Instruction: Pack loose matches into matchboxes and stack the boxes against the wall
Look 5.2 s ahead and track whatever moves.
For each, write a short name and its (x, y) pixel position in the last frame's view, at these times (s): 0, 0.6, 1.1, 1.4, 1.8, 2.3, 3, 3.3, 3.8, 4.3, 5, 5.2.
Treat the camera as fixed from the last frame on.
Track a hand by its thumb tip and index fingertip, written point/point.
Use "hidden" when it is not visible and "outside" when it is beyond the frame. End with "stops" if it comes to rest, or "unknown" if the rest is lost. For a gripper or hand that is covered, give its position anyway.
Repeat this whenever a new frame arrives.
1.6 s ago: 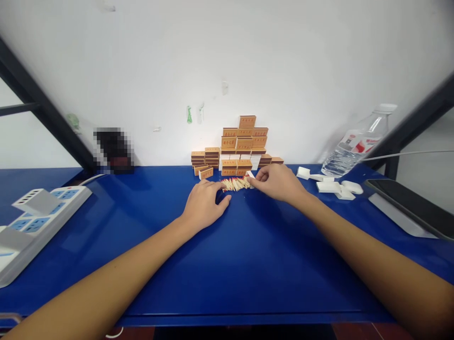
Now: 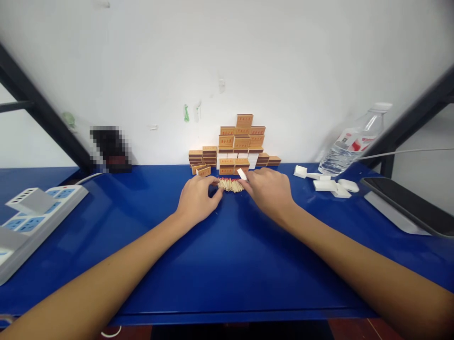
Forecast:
white matchbox tray: (242, 175) (301, 155) (271, 166) (249, 171) (297, 156) (300, 161) (305, 170) stops
orange matchbox sleeve: (204, 171) (204, 172) (204, 172) (204, 172) (206, 164) (225, 167) (234, 177) (235, 178) (267, 160) (276, 156) stops
white matchbox tray: hidden hidden hidden hidden hidden hidden (223, 183) (222, 182) (225, 178) (224, 179) (232, 187) (235, 187)
left hand: (220, 189)/(221, 186) (200, 174)/(202, 169) (200, 175)/(202, 172) (198, 173)/(201, 170) (200, 166)/(202, 160) (217, 167)/(216, 163) (231, 187)/(230, 173) (232, 189)/(229, 172) (227, 185)/(222, 171) (229, 187)/(224, 173) (232, 195)/(231, 180) (231, 194)/(231, 178)
right hand: (244, 180)/(249, 182) (306, 149)/(312, 159) (273, 164)/(281, 170) (248, 174)/(256, 178) (303, 153)/(311, 160) (290, 152)/(294, 162) (239, 176)/(245, 175) (239, 176)/(240, 183) (269, 158)/(272, 164) (281, 153)/(284, 156) (240, 173)/(244, 188) (235, 178)/(243, 194)

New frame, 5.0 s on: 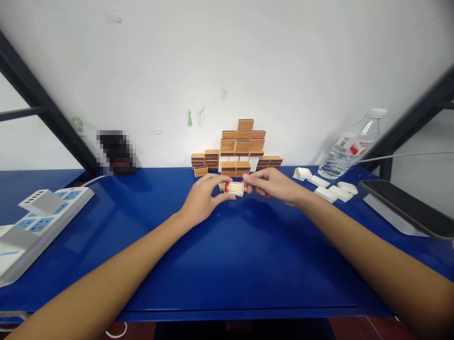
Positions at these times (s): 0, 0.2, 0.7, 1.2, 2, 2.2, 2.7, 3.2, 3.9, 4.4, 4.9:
white matchbox tray: (235, 189) (237, 189) (253, 178) (244, 180) (261, 164) (266, 172) (260, 176) (279, 164) (327, 179) stops
left hand: (234, 197)/(234, 182) (234, 196)/(233, 180) (224, 192)/(222, 190) (224, 193)/(223, 192) (223, 192)/(222, 192) (222, 192)/(221, 192) (223, 193)/(222, 193) (223, 192)/(222, 192) (212, 181)/(212, 180) (201, 173)/(196, 165) (200, 171)/(199, 165)
right hand: (242, 175)/(245, 191) (237, 181)/(245, 196) (256, 175)/(263, 184) (245, 184)/(254, 187) (263, 166)/(270, 170) (266, 170)/(274, 176) (258, 177)/(268, 183) (281, 162)/(291, 168) unknown

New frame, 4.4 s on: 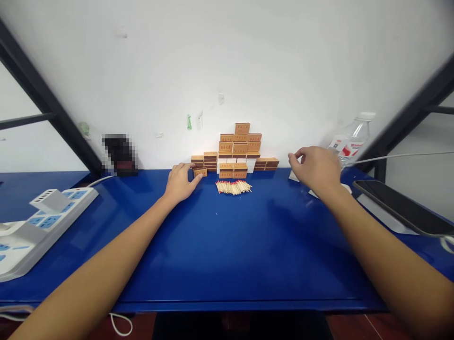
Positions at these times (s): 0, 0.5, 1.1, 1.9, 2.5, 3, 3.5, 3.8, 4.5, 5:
orange matchbox sleeve: (200, 173) (202, 172) (232, 183) (265, 161) (263, 158) stops
white matchbox tray: hidden hidden (221, 185) (224, 179) (226, 182) (228, 185) (232, 189) (239, 181) (242, 177) (237, 184)
left hand: (200, 174)/(195, 167) (198, 172)/(198, 166) (233, 192)/(232, 179) (226, 186)/(223, 175) (228, 190)/(221, 172) (230, 193)/(223, 180) (232, 197)/(230, 182) (226, 192)/(222, 176) (224, 192)/(222, 185) (222, 193)/(220, 187)
right hand: (292, 156)/(294, 160) (274, 161)/(276, 169) (236, 183)/(236, 185) (267, 159)/(270, 165) (264, 154)/(268, 158) (267, 156)/(269, 158) (236, 184)/(245, 196) (242, 178)/(253, 190) (247, 175)/(241, 182) (244, 181)/(241, 190)

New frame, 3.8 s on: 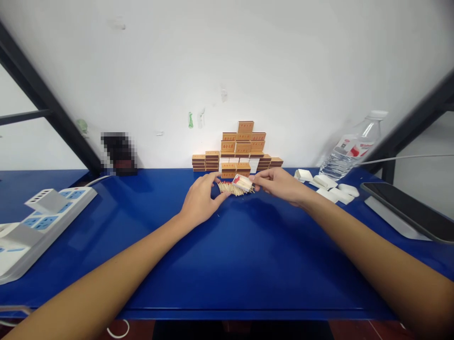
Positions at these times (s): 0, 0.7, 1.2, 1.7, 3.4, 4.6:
white matchbox tray: (243, 182) (246, 178) (240, 185) (259, 175) (286, 157) hidden
left hand: (229, 194)/(225, 177) (227, 193)/(225, 186) (224, 194)/(222, 188) (221, 192)/(220, 186) (219, 189)/(219, 184) (202, 162)/(194, 153)
right hand: (246, 179)/(256, 191) (251, 176)/(244, 183) (247, 182)/(245, 192) (265, 172)/(268, 179) (294, 155)/(293, 162) (295, 159)/(296, 164)

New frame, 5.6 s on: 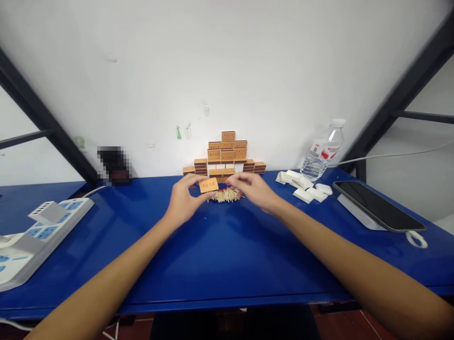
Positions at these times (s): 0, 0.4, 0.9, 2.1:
orange matchbox sleeve: (209, 185) (210, 194) (222, 185) (266, 159)
white matchbox tray: hidden (200, 196) (209, 190) (214, 192)
left hand: (212, 191)/(209, 178) (219, 202)/(216, 187) (213, 197)/(210, 184) (215, 199)/(212, 186)
right hand: (229, 177)/(228, 184) (216, 194)/(218, 197) (229, 181)/(234, 187) (269, 158)/(271, 163)

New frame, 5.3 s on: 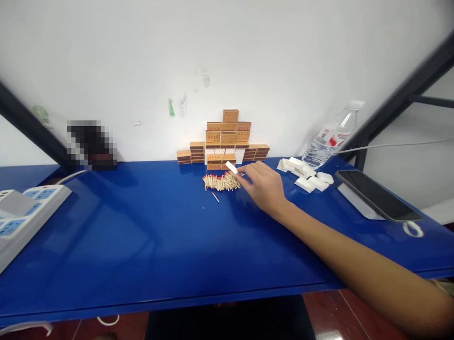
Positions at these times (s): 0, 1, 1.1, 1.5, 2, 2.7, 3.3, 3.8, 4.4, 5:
white matchbox tray: (232, 168) (248, 156) (252, 153) (252, 153) (255, 152) (264, 151) (299, 158) hidden hidden (301, 163)
orange matchbox sleeve: (184, 154) (184, 154) (184, 154) (184, 154) (184, 154) (184, 154) (184, 154) (183, 154) (185, 149) (228, 175)
single wooden match: (216, 197) (216, 197) (216, 197) (216, 197) (204, 202) hidden hidden hidden hidden hidden
right hand: (237, 174)/(238, 176) (252, 161)/(252, 162) (256, 158)/(256, 159) (256, 158)/(256, 159) (257, 157)/(257, 158) (267, 148)/(270, 151) (307, 152)/(311, 158) (276, 156)/(278, 160) (263, 153)/(265, 159) (238, 174)/(232, 178)

